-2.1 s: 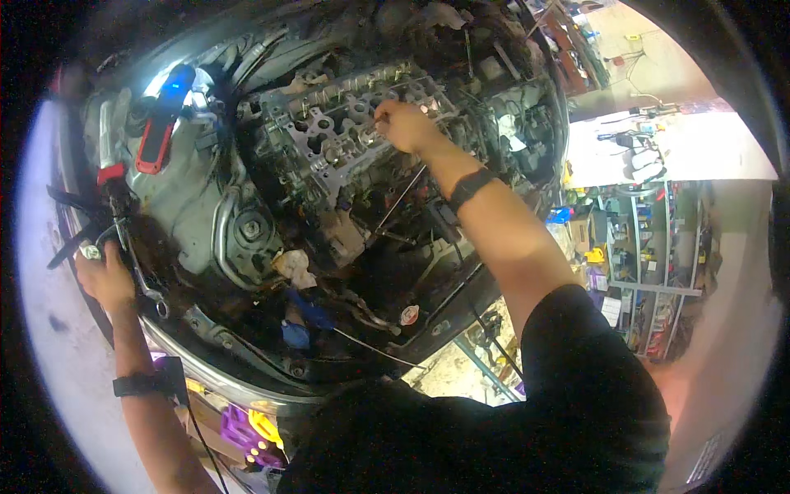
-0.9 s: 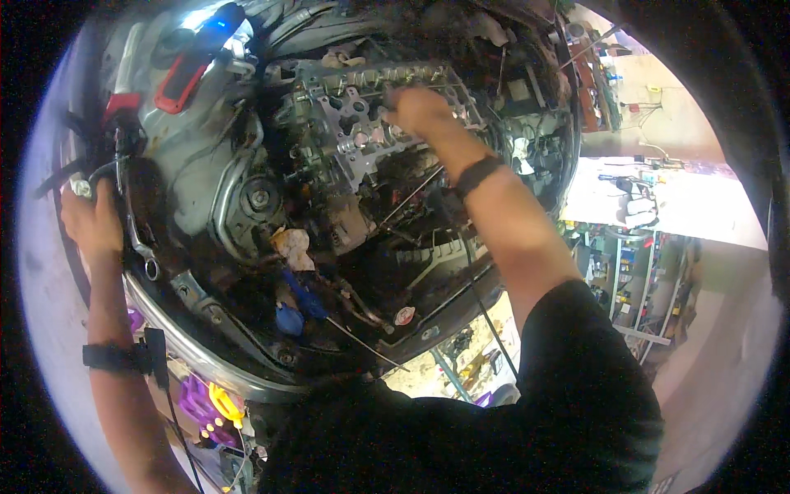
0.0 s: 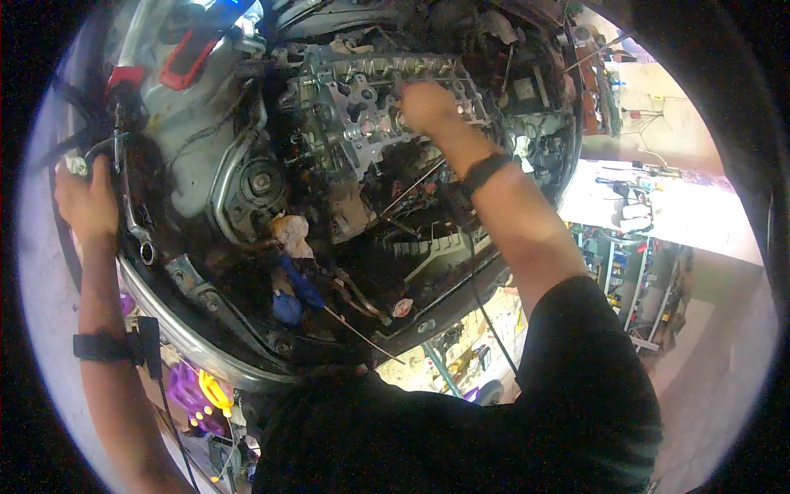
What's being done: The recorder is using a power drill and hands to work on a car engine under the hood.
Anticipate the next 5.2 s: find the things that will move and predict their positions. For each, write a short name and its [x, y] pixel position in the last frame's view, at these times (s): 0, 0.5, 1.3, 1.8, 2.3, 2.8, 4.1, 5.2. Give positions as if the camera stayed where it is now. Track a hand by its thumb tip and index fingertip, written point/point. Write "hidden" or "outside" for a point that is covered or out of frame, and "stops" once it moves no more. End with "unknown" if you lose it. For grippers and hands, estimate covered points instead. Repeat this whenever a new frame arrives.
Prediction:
left hand: [95, 156]/[72, 152] [95, 156]/[76, 152] [95, 158]/[71, 154] [91, 161]/[72, 154] [92, 161]/[74, 152] [91, 164]/[74, 157] [90, 180]/[77, 165] [88, 169]/[71, 161]
right hand: [402, 104]/[412, 101] [400, 105]/[414, 104] [413, 104]/[416, 103] [404, 103]/[411, 103] [398, 105]/[412, 104] [397, 104]/[410, 105] [384, 66]/[396, 67] [387, 68]/[390, 68]

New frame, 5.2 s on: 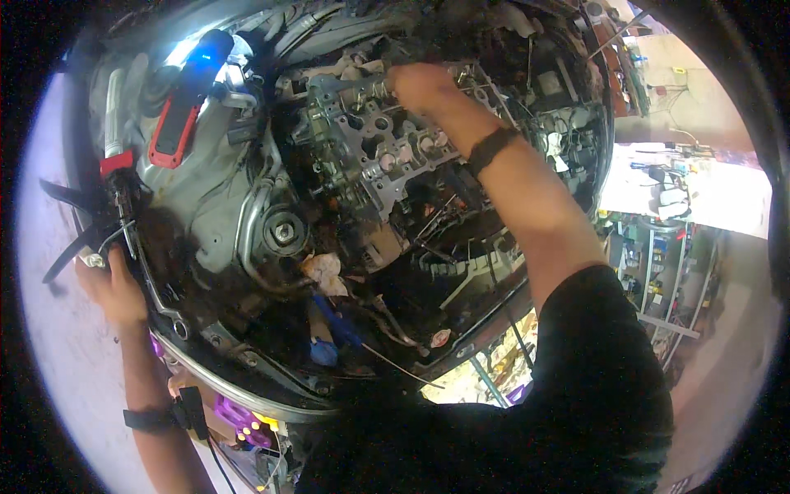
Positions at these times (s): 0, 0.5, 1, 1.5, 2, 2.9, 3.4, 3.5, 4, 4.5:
right hand: [399, 89]/[402, 88] [398, 87]/[408, 90] [352, 95]/[358, 89] [364, 103]/[368, 96] [354, 97]/[364, 94] [349, 99]/[363, 92] [345, 105]/[356, 100] [348, 102]/[360, 97] [360, 106]/[360, 97] [368, 91]/[371, 84]

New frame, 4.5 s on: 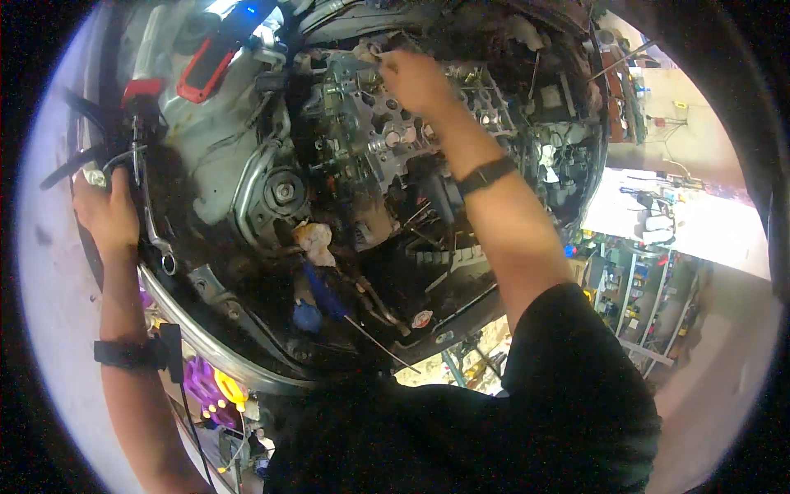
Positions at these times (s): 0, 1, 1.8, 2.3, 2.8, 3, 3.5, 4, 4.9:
crumpled white tissue: [95, 178] [98, 174] [94, 179] [85, 186] [81, 196] [79, 194] [76, 200] stops
left hand: [112, 166]/[90, 163] [115, 165]/[91, 160] [114, 168]/[89, 163] [104, 176]/[87, 167] [97, 185]/[79, 178] [98, 187]/[82, 178] [94, 190]/[76, 183] stops
right hand: [382, 72]/[385, 67] [383, 122]/[398, 118] [379, 124]/[387, 121] [473, 92]/[474, 90] [483, 108]/[483, 103] [483, 108]/[484, 104] [479, 106]/[488, 107] [483, 108]/[489, 107] [470, 79]/[467, 74]

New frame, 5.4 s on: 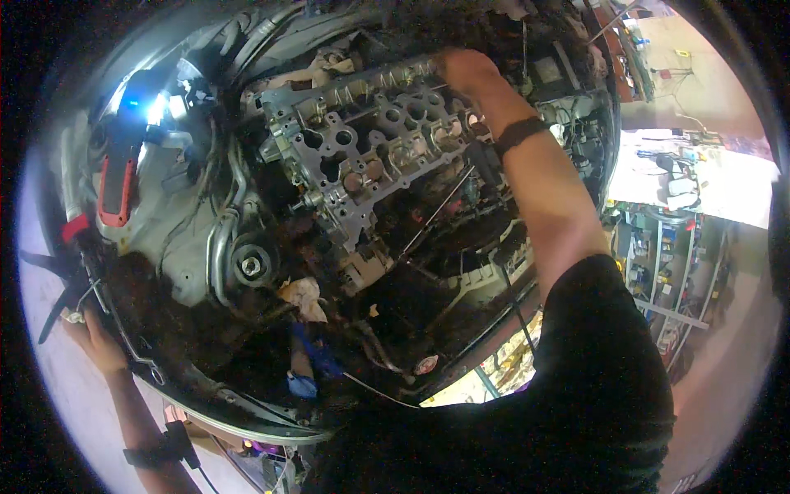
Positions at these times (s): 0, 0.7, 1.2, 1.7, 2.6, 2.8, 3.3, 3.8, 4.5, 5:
crumpled white tissue: [73, 316] [78, 314] [79, 299] [69, 263] outside outside [533, 479] [548, 442] [569, 421] [546, 414]
left hand: [86, 306]/[67, 300] [92, 304]/[78, 298] [91, 290]/[71, 286] [88, 259]/[76, 271] outside/[519, 486] [506, 481]/[518, 470] [552, 465]/[560, 456] [588, 462]/[598, 451] [598, 434]/[605, 426] [505, 331]/[502, 326]
right hand: [446, 69]/[450, 67] [456, 64]/[465, 61] [442, 175]/[447, 161] [447, 462]/[450, 451] outside/[497, 493] outside/[498, 493] [534, 481]/[534, 477] [556, 438]/[549, 435] [573, 419]/[567, 418] [546, 419]/[543, 420]

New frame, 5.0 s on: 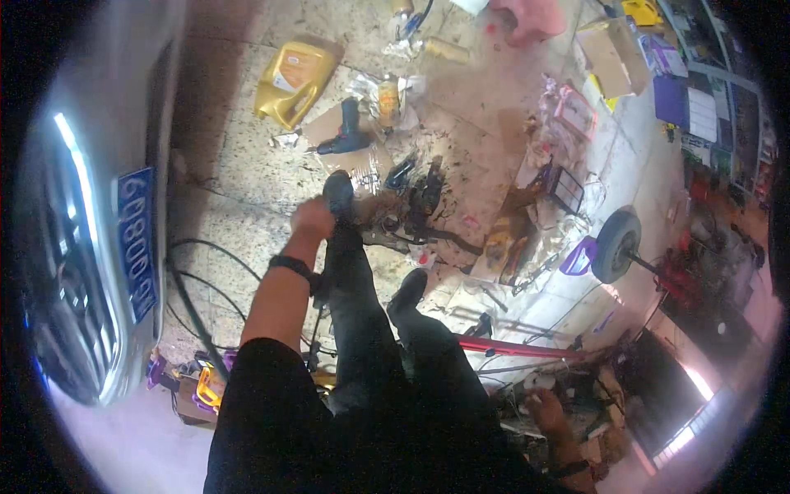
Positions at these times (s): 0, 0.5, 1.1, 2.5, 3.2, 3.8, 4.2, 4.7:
blue cordless drill: [348, 131] [348, 131] [479, 352] [242, 439] hidden hidden hidden hidden
crumpled white tissue: [538, 383] hidden hidden outside [138, 465] [67, 385] hidden hidden
left hand: [326, 213]/[322, 204] [328, 155]/[322, 139] [455, 467]/[434, 431] outside [141, 466]/[137, 463] [66, 384]/[70, 388] [65, 379]/[68, 388] [72, 383]/[72, 390]
right hand: [529, 401]/[529, 396] [526, 371]/[529, 368] [535, 405]/[521, 388] outside unknown

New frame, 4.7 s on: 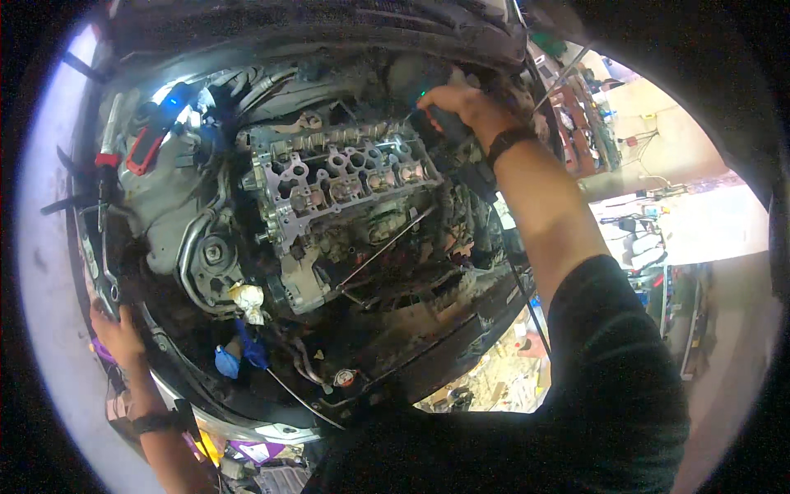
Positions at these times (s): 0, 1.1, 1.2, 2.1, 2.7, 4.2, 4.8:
blue cordless drill: [423, 84] [417, 84] [417, 84] [414, 83] [412, 83] [333, 207] [331, 202]
right hand: [420, 103]/[426, 112] [420, 108]/[424, 112] [420, 109]/[424, 112] [416, 109]/[421, 115] [410, 116]/[417, 119] [366, 212]/[348, 185] [382, 138]/[386, 135]

